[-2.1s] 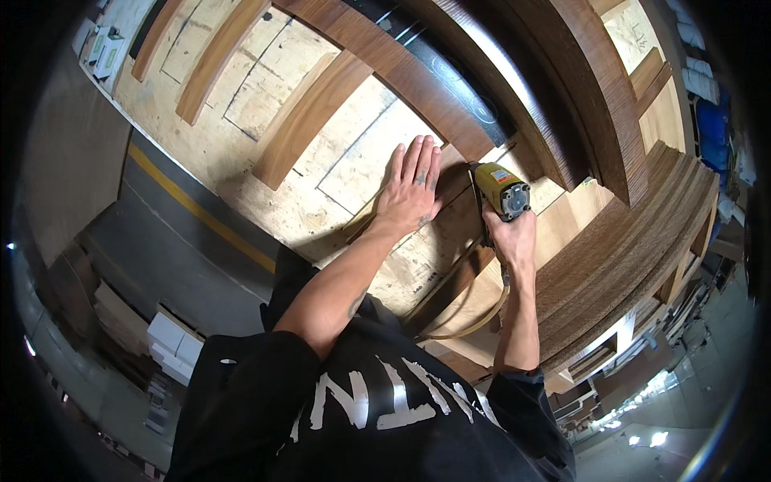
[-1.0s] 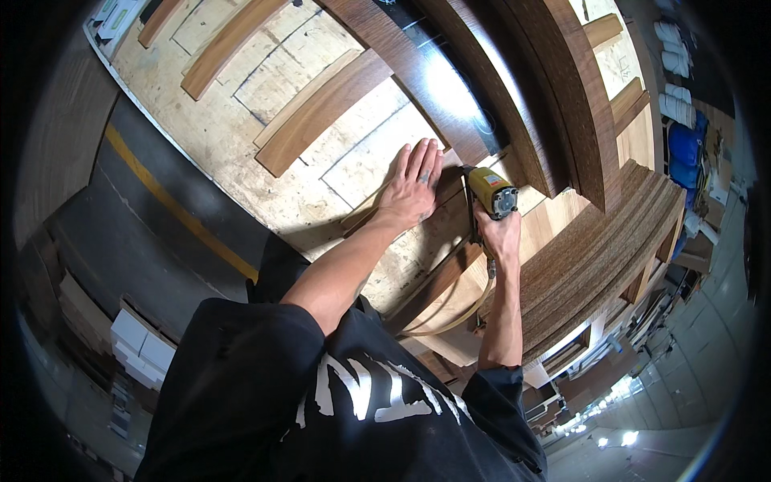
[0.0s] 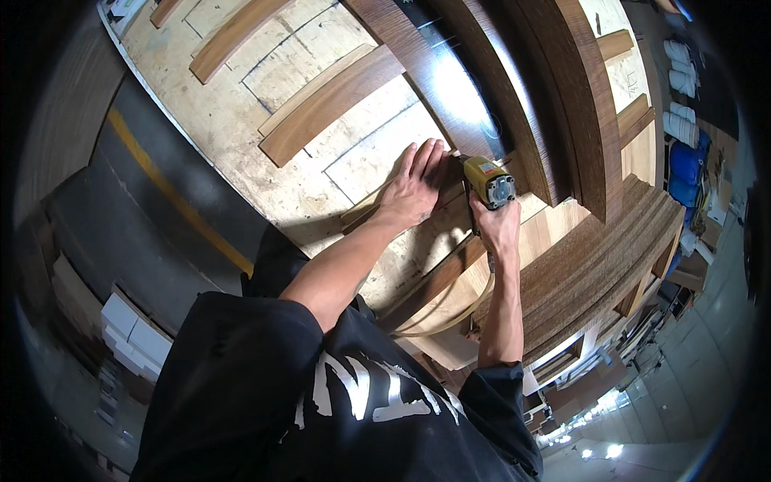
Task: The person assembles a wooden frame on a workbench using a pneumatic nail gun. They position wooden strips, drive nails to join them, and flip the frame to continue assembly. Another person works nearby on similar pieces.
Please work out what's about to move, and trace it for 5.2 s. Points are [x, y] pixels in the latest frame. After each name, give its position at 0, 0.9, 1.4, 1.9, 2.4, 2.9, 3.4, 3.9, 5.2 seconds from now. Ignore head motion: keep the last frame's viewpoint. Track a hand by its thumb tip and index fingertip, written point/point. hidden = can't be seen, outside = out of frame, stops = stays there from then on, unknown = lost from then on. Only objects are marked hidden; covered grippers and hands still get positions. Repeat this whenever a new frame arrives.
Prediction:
yellow pneumatic nail gun: [488, 184] [475, 195] [468, 209] [414, 232] [390, 254] [268, 238] [218, 112] [208, 89] [245, 140]
long dark wooden strip: [436, 283] [436, 283] [436, 283] [436, 283] [436, 283] [436, 283] [403, 260] [348, 315] [445, 348]
right hand: [473, 196]/[483, 189] [461, 207]/[471, 210] [453, 217]/[460, 223] [423, 227]/[410, 227] [400, 273]/[383, 269] [267, 249]/[267, 226] [321, 268]/[346, 291] [283, 308]/[297, 325] [258, 242]/[279, 206]

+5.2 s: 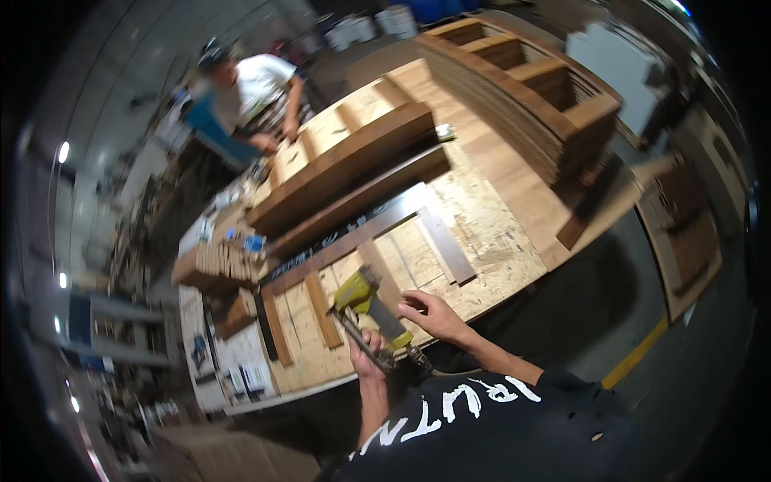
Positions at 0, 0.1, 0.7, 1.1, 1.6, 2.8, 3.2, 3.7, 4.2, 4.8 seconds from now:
yellow pneumatic nail gun: [366, 307] [371, 305] [328, 320] [270, 330] [252, 333] [320, 290] [343, 298] [344, 295] [338, 292] [347, 293]
left hand: [344, 333]/[364, 341] [348, 329]/[368, 339] [304, 345]/[327, 344] [258, 357]/[274, 353] [241, 356]/[252, 350] [244, 372]/[242, 371] [251, 369]/[246, 365] [244, 374]/[240, 368] [216, 369]/[211, 368] [223, 374]/[222, 375]
right hand: [400, 307]/[399, 299] [386, 312]/[386, 315] [331, 310]/[333, 319] [273, 321]/[280, 330] [262, 319]/[265, 329] [324, 279]/[311, 277] [352, 287]/[336, 282] [354, 286]/[336, 281] [348, 282]/[330, 281] [356, 283]/[339, 280]

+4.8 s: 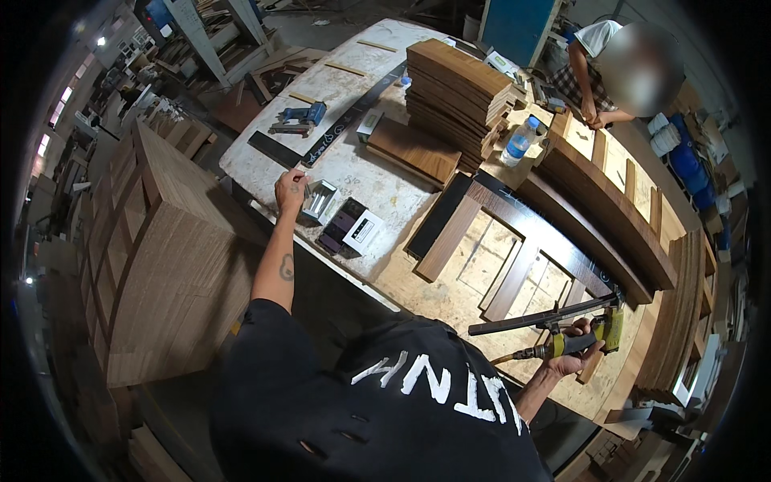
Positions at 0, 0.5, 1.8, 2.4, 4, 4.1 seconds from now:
yellow pneumatic nail gun: [583, 333] [582, 332] [601, 323] [601, 339] [592, 341] [592, 341]
left hand: [307, 177]/[301, 176] [299, 173]/[295, 166] [557, 328]/[563, 314] [428, 238]/[445, 262] [311, 160]/[307, 157] [312, 157]/[307, 153]
right hand: [602, 344]/[592, 321] [598, 346]/[591, 320] [611, 350]/[603, 307] [614, 355]/[607, 334] [609, 355]/[593, 354] [610, 355]/[594, 355]

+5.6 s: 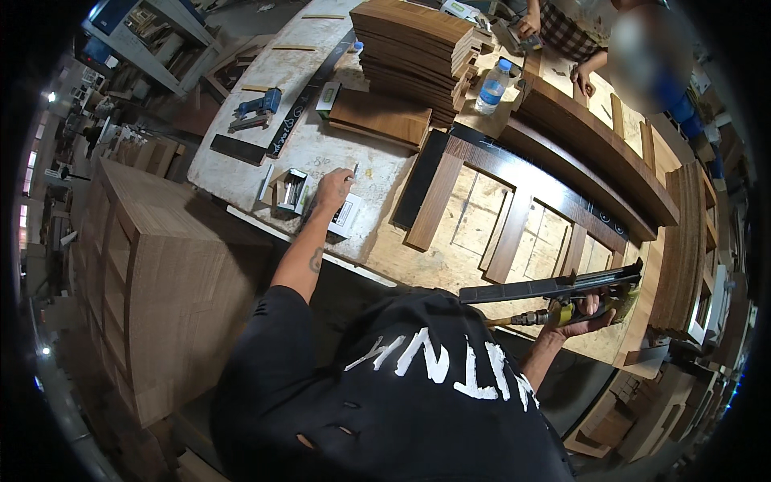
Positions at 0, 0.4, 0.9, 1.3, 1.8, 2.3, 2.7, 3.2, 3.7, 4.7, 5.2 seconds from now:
yellow pneumatic nail gun: [593, 294] [595, 299] [590, 293] [592, 290] [596, 288] [595, 303] [603, 296] [604, 306] [610, 314] [607, 353] [619, 354]
left hand: [352, 181]/[351, 175] [370, 158]/[372, 155] [567, 224]/[568, 218] [620, 269]/[623, 263] [627, 276]/[630, 262] [552, 212]/[550, 219] [415, 212]/[462, 227] [399, 227]/[452, 239] [412, 216]/[467, 224] [547, 277]/[546, 283] [606, 297]/[597, 271]
right hand: [617, 311]/[603, 306] [613, 317]/[601, 306] [607, 315]/[601, 277] [607, 316]/[602, 267] [606, 314]/[604, 260] [598, 324]/[596, 279] [613, 323]/[602, 288] [615, 335]/[612, 287] [615, 343]/[609, 299] [599, 357]/[609, 355] [617, 362]/[618, 357]

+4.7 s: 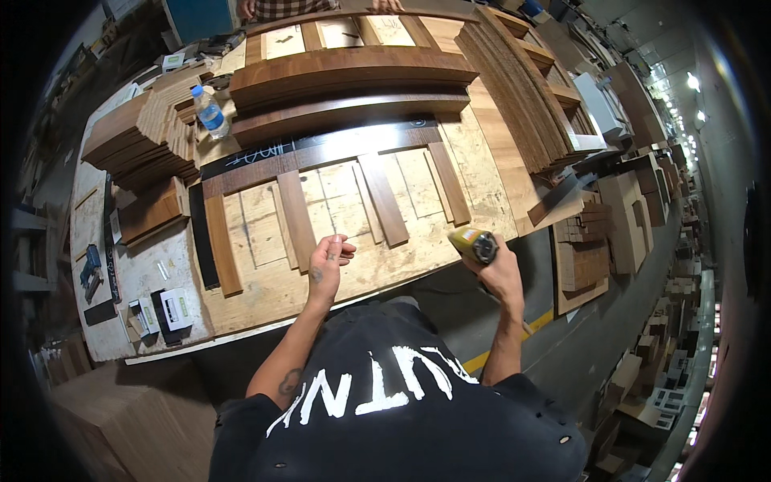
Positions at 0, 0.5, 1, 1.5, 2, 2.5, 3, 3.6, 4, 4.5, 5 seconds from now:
yellow pneumatic nail gun: [475, 246] [509, 227] [512, 200] [477, 143] [454, 144] [455, 144] [454, 144] [477, 169] [441, 165] [478, 183] [480, 188]
left hand: [336, 236]/[348, 238] [452, 190]/[422, 176] [441, 174]/[412, 167] [445, 173]/[418, 168] [450, 184]/[426, 170] [445, 179]/[426, 169] [446, 179]/[425, 169] [420, 182]/[393, 172] [386, 191]/[354, 182] [374, 195]/[345, 182] [370, 197]/[341, 183]
right hand: [466, 258]/[481, 244] [512, 236]/[512, 230] [520, 207]/[515, 204] [479, 153]/[475, 151] [461, 154]/[454, 148] [462, 155]/[455, 148] [459, 154]/[454, 148] [479, 178]/[480, 175] [443, 175]/[444, 171] [482, 192]/[483, 188] [490, 192]/[485, 189]

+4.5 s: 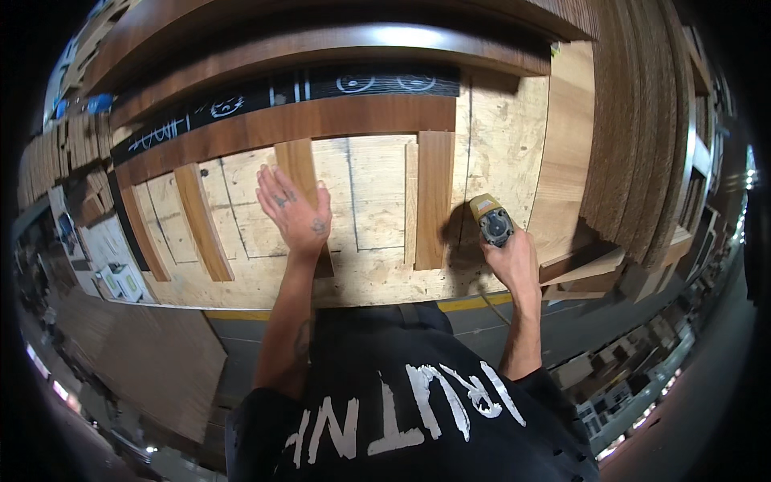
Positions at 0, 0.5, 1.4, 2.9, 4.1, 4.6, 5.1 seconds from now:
yellow pneumatic nail gun: [492, 221] [491, 225] [504, 207] [380, 137] [344, 153] [353, 163] [242, 162]
left hand: [320, 186]/[275, 166] [313, 187]/[267, 169] [339, 180]/[289, 158] [346, 187]/[306, 161] [329, 180]/[289, 159] [240, 200]/[202, 189] [241, 208]/[206, 195]
right hand: [487, 242]/[495, 230] [500, 245]/[499, 230] [498, 221]/[514, 225] [388, 173]/[385, 124] [350, 177]/[361, 161] [342, 182]/[355, 162] [241, 189]/[251, 170]

